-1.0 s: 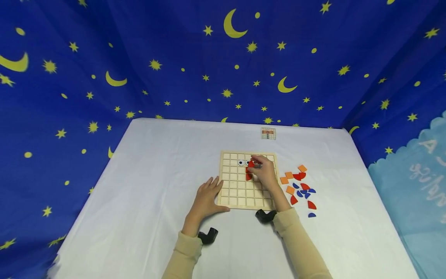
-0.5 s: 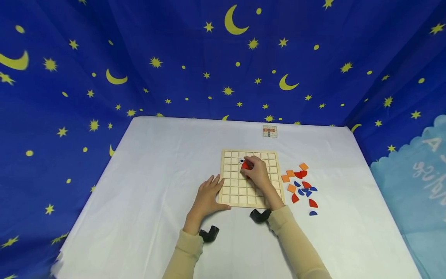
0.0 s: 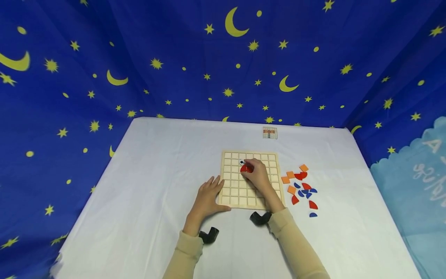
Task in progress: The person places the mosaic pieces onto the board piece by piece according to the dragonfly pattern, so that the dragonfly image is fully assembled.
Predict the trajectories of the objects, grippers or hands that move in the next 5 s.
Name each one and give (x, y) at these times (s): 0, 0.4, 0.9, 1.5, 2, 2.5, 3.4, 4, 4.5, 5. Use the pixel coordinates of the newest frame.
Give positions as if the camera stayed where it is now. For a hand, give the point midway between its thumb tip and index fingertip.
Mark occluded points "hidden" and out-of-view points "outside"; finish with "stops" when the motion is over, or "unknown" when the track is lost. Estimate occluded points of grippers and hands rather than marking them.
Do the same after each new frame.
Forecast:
right hand: (241, 166) (240, 166) (241, 166) (274, 161) (298, 170) (303, 172) (297, 174) stops

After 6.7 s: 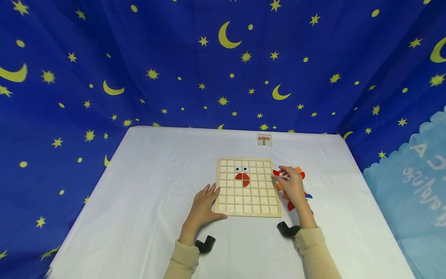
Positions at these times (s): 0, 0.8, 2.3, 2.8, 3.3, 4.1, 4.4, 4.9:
red quarter-circle mosaic piece: (276, 173) (249, 176) (239, 181) stops
right hand: (275, 172) (247, 173) (235, 181) (236, 180) (255, 172) (282, 167) (288, 169) (296, 169)

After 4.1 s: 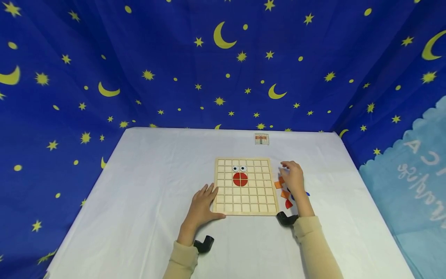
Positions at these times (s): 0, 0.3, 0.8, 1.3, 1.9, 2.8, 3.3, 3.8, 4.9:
orange square mosaic piece: hidden hidden (295, 169) (293, 170) (288, 166) (257, 169) (251, 175) stops
right hand: (279, 166) (285, 168) (293, 167) (292, 168) (285, 163) (254, 167) (248, 173) (247, 174) (269, 168)

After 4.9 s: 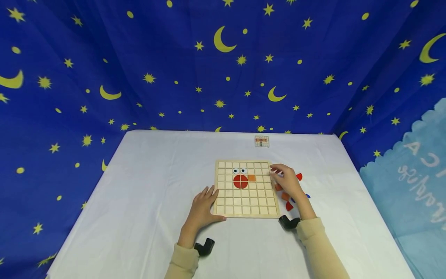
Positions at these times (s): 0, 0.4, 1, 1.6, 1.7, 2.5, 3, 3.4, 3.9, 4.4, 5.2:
orange square mosaic piece: hidden hidden (283, 182) (283, 181) (283, 181) (276, 177) (261, 179) (255, 182) (253, 184) stops
right hand: (270, 170) (279, 173) (280, 179) (282, 178) (282, 178) (273, 175) (258, 177) (251, 180) (249, 182) (249, 182) (271, 181)

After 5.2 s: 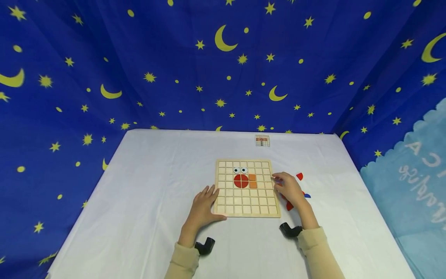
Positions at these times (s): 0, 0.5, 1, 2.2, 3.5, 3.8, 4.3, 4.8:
orange square mosaic piece: (280, 186) (279, 186) (282, 185) (267, 177) (233, 173) (229, 175) stops
right hand: (272, 180) (275, 184) (280, 183) (266, 174) (230, 171) (226, 173) stops

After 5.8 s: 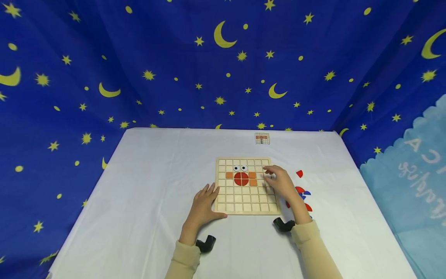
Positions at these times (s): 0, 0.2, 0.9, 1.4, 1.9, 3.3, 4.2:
orange square mosaic piece: (285, 193) (285, 193) (285, 193) (287, 193) (285, 190) (242, 177) (229, 181)
right hand: (262, 173) (269, 175) (285, 184) (282, 189) (282, 187) (237, 175) (224, 180)

